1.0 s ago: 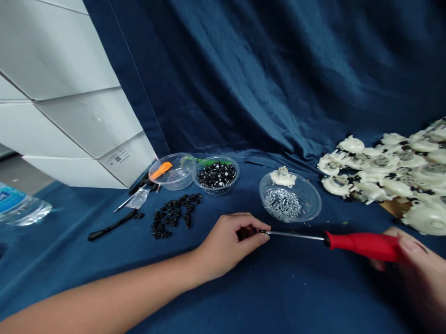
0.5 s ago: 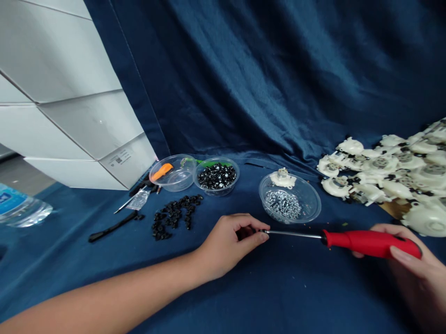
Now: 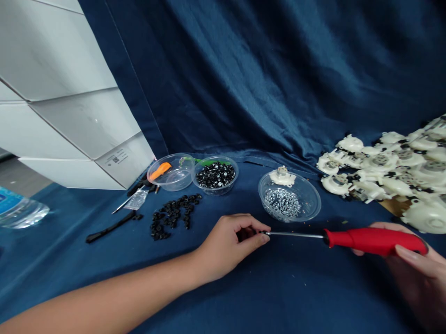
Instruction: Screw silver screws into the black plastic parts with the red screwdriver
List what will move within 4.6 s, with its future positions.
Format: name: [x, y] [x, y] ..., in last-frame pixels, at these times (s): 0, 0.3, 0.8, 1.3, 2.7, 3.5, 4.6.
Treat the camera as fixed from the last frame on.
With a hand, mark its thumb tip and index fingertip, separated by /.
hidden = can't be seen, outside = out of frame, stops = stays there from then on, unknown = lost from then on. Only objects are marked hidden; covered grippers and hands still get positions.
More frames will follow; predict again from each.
red screwdriver: [353, 239] [351, 240] [353, 243] [355, 245] [400, 222] [346, 224] [347, 227]
left hand: [271, 238]/[272, 233] [271, 238]/[273, 235] [272, 242]/[276, 237] [273, 247]/[275, 238] [271, 242]/[281, 234] [192, 222]/[195, 214] [280, 256]/[276, 247]
right hand: [385, 238]/[372, 231] [385, 239]/[368, 245] unknown

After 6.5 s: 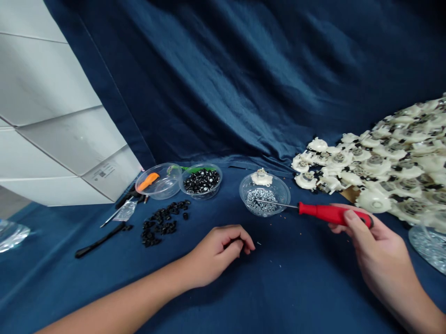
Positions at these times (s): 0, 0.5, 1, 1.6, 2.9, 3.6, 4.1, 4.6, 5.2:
red screwdriver: [321, 216] [331, 215] [328, 214] [329, 214] [302, 225] [301, 228] hidden hidden [312, 225]
small black plastic part: hidden hidden hidden hidden hidden hidden hidden [224, 224] [235, 224]
silver screw: [259, 243] [259, 243] hidden hidden [228, 225] [232, 225] [231, 225] [237, 218] [243, 213]
left hand: [242, 242]/[252, 253] [242, 244]/[253, 255] [254, 257]/[260, 252] [258, 259]/[247, 260] [232, 211]/[227, 235] [232, 213]/[229, 234] [232, 213]/[228, 234] [222, 210]/[237, 229] [244, 229]/[238, 220]

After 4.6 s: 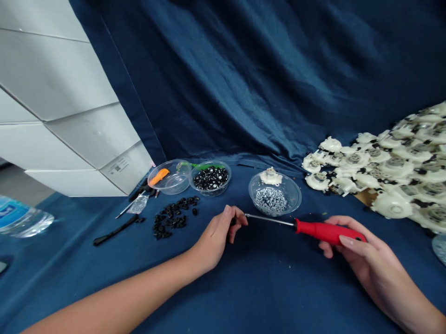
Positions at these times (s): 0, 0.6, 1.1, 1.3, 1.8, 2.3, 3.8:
small black plastic part: [233, 221] [244, 221] [244, 218] [244, 217] [244, 214] hidden [245, 214]
left hand: [232, 206]/[246, 226] [254, 226]/[247, 217] [242, 210]/[245, 232] [241, 208]/[243, 229] [249, 218]/[247, 213] [246, 211]/[250, 209] [249, 215]/[246, 214]

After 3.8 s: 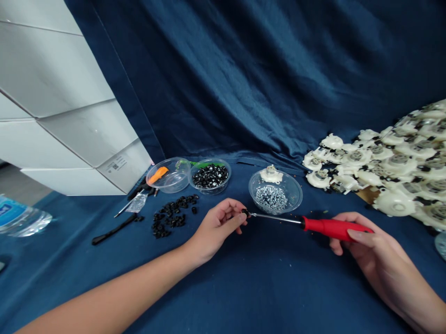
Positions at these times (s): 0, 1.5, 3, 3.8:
right hand: [346, 226]/[334, 222] [342, 232]/[331, 224] [344, 224]/[336, 230] [347, 223]/[338, 234]

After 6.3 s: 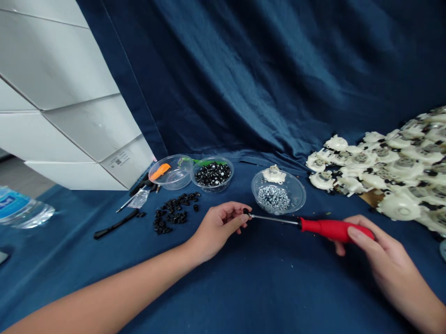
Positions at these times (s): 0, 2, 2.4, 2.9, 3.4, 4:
right hand: [348, 230]/[344, 248] [346, 228]/[337, 233] [349, 231]/[340, 232] [349, 231]/[342, 242] [346, 229]/[345, 254] [348, 227]/[340, 220]

